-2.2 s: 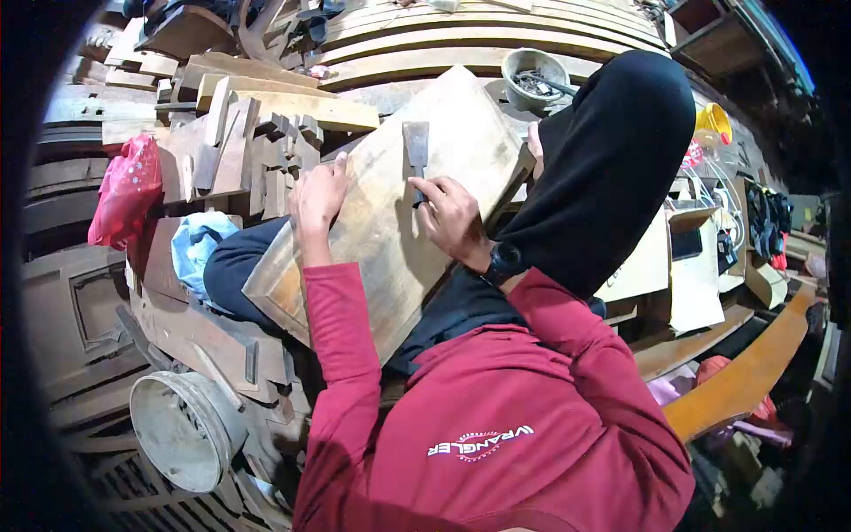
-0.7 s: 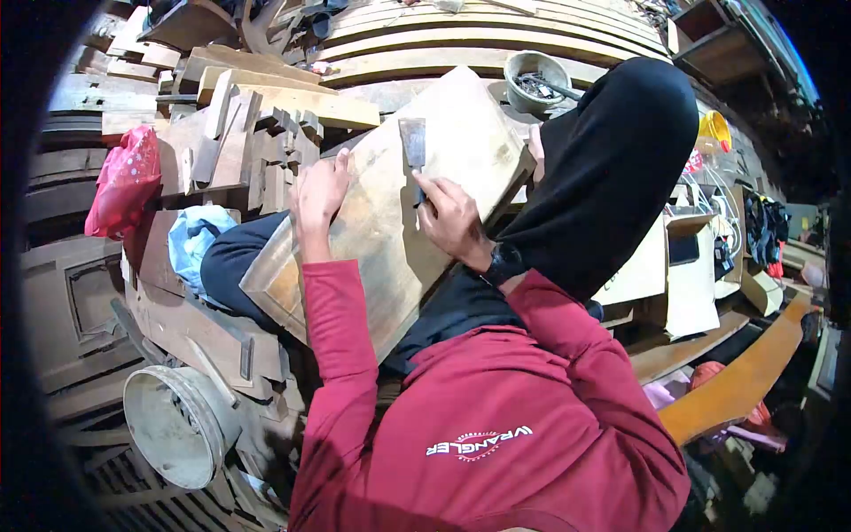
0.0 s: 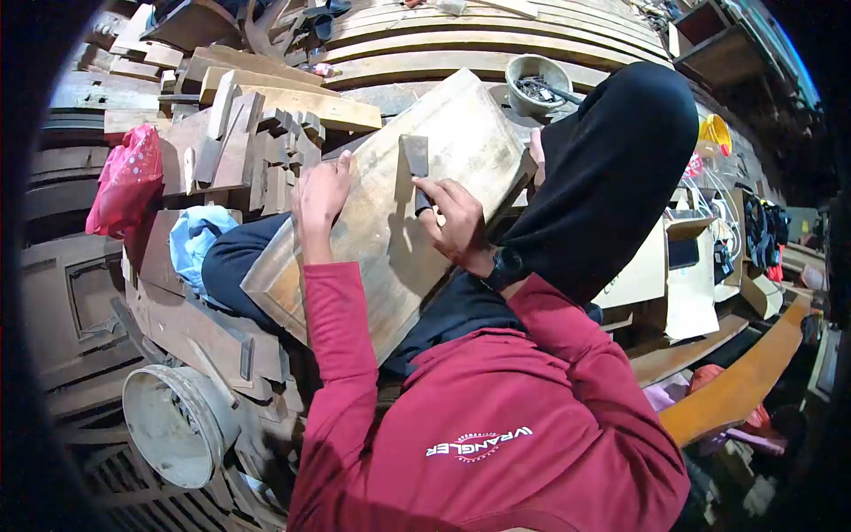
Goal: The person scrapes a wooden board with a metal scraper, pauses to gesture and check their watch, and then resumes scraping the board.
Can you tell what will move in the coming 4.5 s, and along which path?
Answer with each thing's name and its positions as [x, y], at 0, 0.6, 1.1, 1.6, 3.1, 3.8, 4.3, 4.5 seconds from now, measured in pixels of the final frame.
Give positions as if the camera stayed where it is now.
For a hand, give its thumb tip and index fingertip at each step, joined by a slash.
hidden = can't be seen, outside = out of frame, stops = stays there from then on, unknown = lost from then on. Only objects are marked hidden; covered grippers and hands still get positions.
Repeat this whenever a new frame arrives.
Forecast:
right hand: [425, 208]/[418, 179] [423, 207]/[415, 182] [427, 211]/[415, 182] [423, 217]/[414, 187] [421, 228]/[410, 197] stops

